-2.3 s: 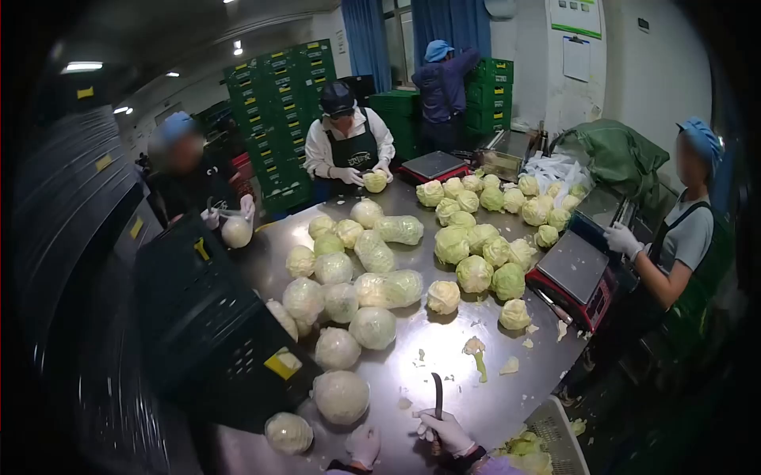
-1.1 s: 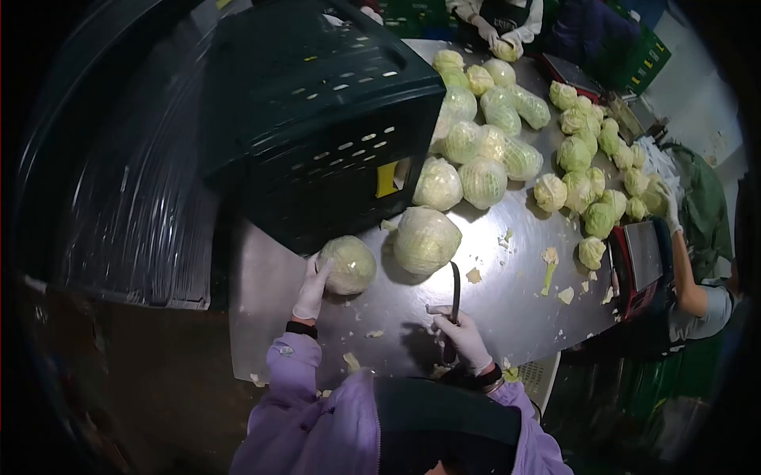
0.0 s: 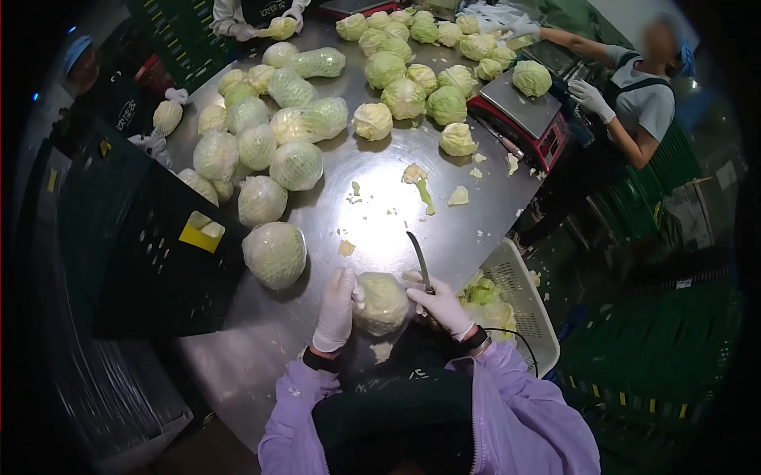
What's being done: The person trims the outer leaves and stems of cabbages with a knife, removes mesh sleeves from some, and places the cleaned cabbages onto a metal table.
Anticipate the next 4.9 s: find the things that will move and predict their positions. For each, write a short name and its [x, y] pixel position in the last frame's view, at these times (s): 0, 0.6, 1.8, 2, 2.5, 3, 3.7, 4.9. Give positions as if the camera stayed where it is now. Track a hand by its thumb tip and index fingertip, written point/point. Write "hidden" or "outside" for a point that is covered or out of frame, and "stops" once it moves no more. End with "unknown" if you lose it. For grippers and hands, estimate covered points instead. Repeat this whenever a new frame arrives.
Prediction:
curved knife: [423, 268] [384, 288] [424, 314] [408, 316] [385, 297] [382, 320] [386, 322] [569, 293]
pale green cabbage: [379, 303] [374, 311] [382, 310] [373, 307] [373, 324] [355, 344] [357, 341] [325, 299]
clear plastic wrap: [379, 303] [374, 311] [383, 307] [374, 305] [341, 335] [351, 345] [354, 340] [406, 303]
white foam mesh sleeve: [379, 303] hidden hidden hidden hidden hidden hidden [328, 299]
left hand: [353, 272]/[358, 289] [362, 311]/[360, 313] [371, 300]/[373, 326] [348, 294]/[349, 326] [323, 328]/[310, 307] [360, 367]/[358, 360] [337, 354]/[337, 353] [339, 312]/[322, 284]
right hand: [409, 292]/[406, 275] [379, 311]/[384, 307] [408, 326]/[398, 320] [388, 344]/[380, 328] [373, 325]/[374, 325] [374, 343]/[374, 341] [379, 346]/[384, 349] [554, 295]/[555, 299]

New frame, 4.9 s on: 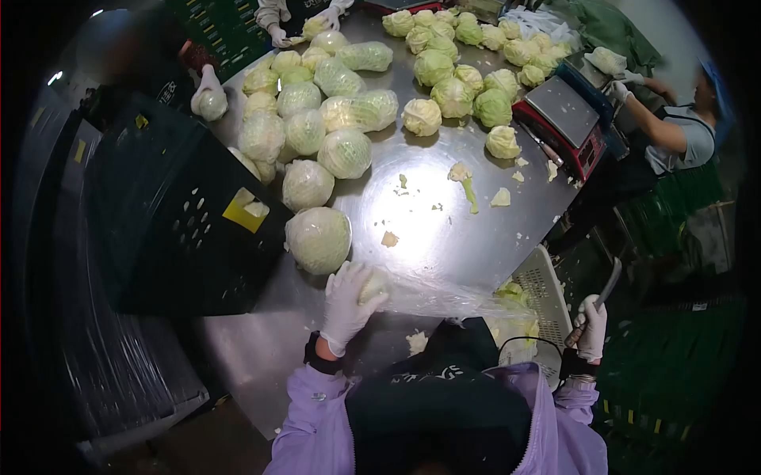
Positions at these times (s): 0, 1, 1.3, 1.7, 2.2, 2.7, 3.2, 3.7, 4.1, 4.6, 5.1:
curved knife: [601, 299] [409, 288] [571, 274] [566, 329] [528, 281] [439, 268] [465, 220] [447, 244] [447, 235] [450, 280] [455, 256]
pale green cabbage: [366, 289] [437, 310] [424, 299] [436, 293] [431, 277] [424, 266] [421, 263] [430, 278] [419, 288] [453, 326] [450, 332]
clear plastic wrap: [446, 298] [425, 302] [492, 280] [529, 355] hidden hidden hidden hidden hidden hidden hidden
white foam mesh sleeve: [369, 289] [439, 310] [424, 299] [436, 293] [432, 277] [424, 266] [423, 259] [423, 267] [418, 275] [402, 271] [378, 277]
left hand: [383, 302]/[368, 272] [401, 319]/[394, 286] [407, 307]/[403, 281] [432, 316]/[419, 279] [446, 300]/[423, 255] [422, 256]/[410, 234] [429, 256]/[412, 235] [407, 245]/[413, 245] [406, 258]/[416, 255] [401, 271]/[393, 257] [455, 349]/[459, 311]
right hand: [587, 301]/[588, 305] [394, 316]/[391, 318] [549, 295]/[548, 294] [554, 334]/[553, 334] [513, 299]/[516, 290] [437, 287]/[443, 255] [446, 225]/[446, 230] [443, 264]/[451, 253] [438, 250]/[440, 252] [449, 289]/[447, 269] [444, 279]/[444, 256]

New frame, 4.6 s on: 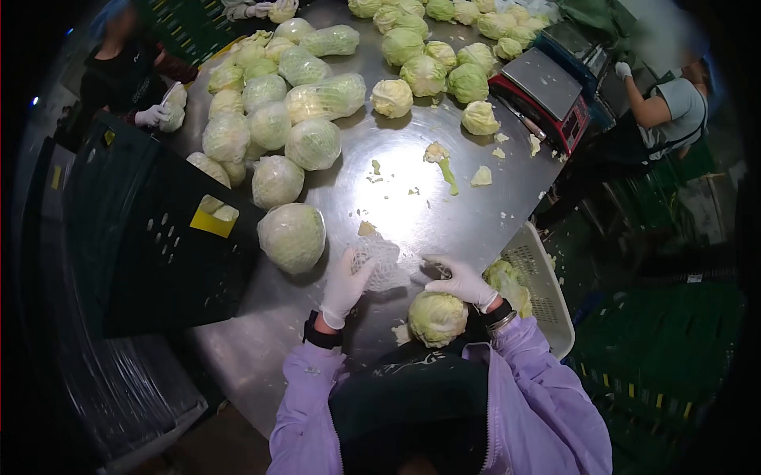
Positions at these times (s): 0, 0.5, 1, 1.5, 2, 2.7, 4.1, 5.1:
curved knife: [430, 268] [434, 244] [461, 260] [457, 274] [452, 291] [473, 274] [436, 268] [441, 253]
pale green cabbage: [438, 317] [435, 323] [401, 310] [406, 291] [434, 282] [426, 287] [421, 291] [420, 304]
white foam mesh sleeve: [379, 264] [355, 271] [447, 276] [524, 285] [516, 278] hidden hidden hidden
left hand: [377, 265]/[368, 250] [441, 341]/[442, 301] [396, 321]/[374, 289] [413, 312]/[385, 264] [455, 301]/[425, 259] [438, 311]/[412, 266] [431, 315]/[406, 265] [421, 329]/[406, 281]
right hand: [431, 278]/[427, 257] [425, 268]/[423, 244] [467, 277]/[462, 262] [501, 300]/[505, 278] [465, 315]/[469, 312] [474, 291]/[475, 283] [441, 281]/[434, 271] [440, 266]/[446, 260]

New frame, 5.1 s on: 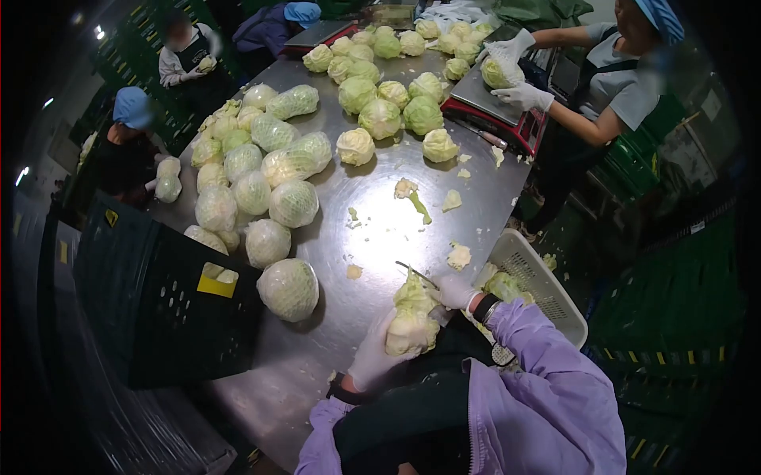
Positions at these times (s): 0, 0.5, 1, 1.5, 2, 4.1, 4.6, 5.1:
curved knife: [426, 279] [430, 307] [442, 293] [380, 296] [379, 300] [406, 288] [422, 142] [456, 166]
pale green cabbage: [411, 329] [403, 328] [366, 312] [375, 308] [376, 307] [367, 294] [405, 126] [399, 75]
outer cabbage leaf: [414, 292] [397, 299] [426, 311] [461, 264] stops
left hand: [415, 351]/[393, 310] [416, 349]/[379, 316] [343, 325]/[346, 305] [351, 314]/[363, 294] [367, 314]/[354, 297] [327, 303]/[359, 272] [280, 311]/[277, 302] [275, 306]/[262, 300]
right hand: [427, 291]/[432, 284] [423, 329]/[424, 310] [436, 316]/[429, 296] [388, 319]/[390, 301] [390, 318]/[392, 304] [404, 292]/[388, 285] [424, 117]/[405, 136] [456, 142]/[466, 130]

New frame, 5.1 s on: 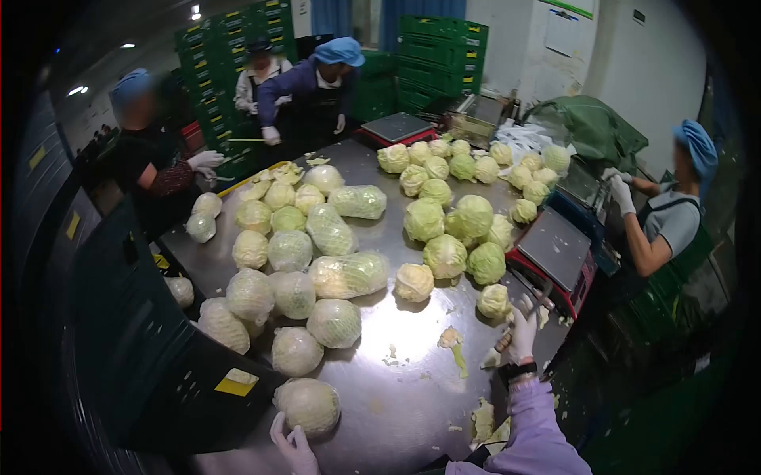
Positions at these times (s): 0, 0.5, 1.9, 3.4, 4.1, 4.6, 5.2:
curved knife: [509, 330] [468, 290] [431, 449] [420, 473] outside outside [403, 467]
large pale green cabbage: [308, 406] [307, 407] [381, 463] outside outside outside outside
small trimmed cabbage: [493, 302] [469, 275] [460, 251] stops
white foam mesh sleeve with plastic wrap: [308, 406] [307, 407] [381, 463] outside outside outside outside
left hand: [297, 429]/[283, 417] [302, 421]/[272, 409] outside/[350, 453] outside/[342, 472] unknown
right hand: [517, 308]/[527, 295] [477, 272]/[492, 267] [416, 462]/[412, 443] outside outside outside outside/[416, 473]

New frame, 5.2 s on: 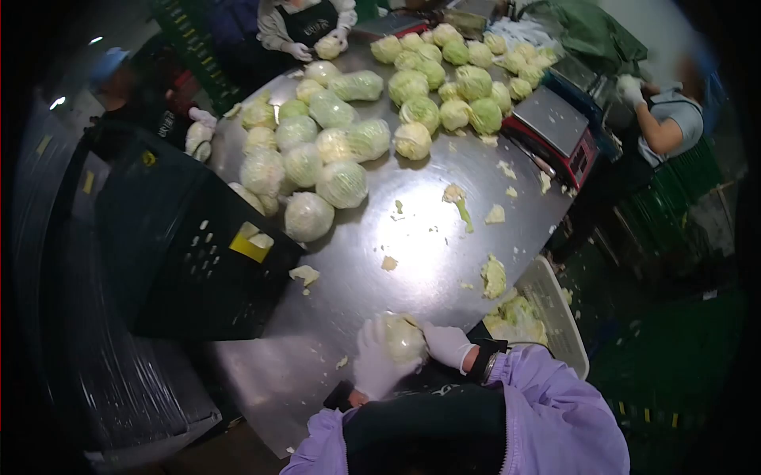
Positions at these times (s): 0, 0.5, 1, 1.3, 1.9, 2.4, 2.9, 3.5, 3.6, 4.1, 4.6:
curved knife: [416, 325] [421, 305] [458, 277] [455, 274] [408, 271] [424, 294] [404, 284] [476, 250] [499, 275] [501, 211] [394, 185]
large pale green cabbage: [400, 341] [392, 341] [402, 329] [398, 339] [403, 343] [398, 330] [379, 336] [394, 247] [389, 231] [380, 209] [379, 210]
white foam mesh sleeve with plastic wrap: [400, 341] [396, 337] [428, 310] [423, 316] [389, 315] [385, 336] [352, 335] [455, 258] [477, 286] hidden hidden
left hand: [416, 363]/[378, 319] [401, 374]/[364, 326] [405, 334]/[384, 300] [389, 349]/[373, 315] [371, 317]/[379, 314] [360, 323]/[392, 311] [356, 323]/[380, 317] [400, 312]/[378, 274] [404, 303]/[382, 267] [384, 236]/[350, 222] [377, 248]/[364, 240]
right hand: [426, 339]/[429, 333] [410, 323]/[410, 329] [447, 290]/[447, 297] [446, 288]/[445, 295] [398, 308]/[408, 293] [415, 322]/[417, 298] [395, 310]/[395, 293] [475, 263]/[479, 256] [503, 295]/[506, 288] [483, 231]/[483, 223] [390, 201]/[391, 184]

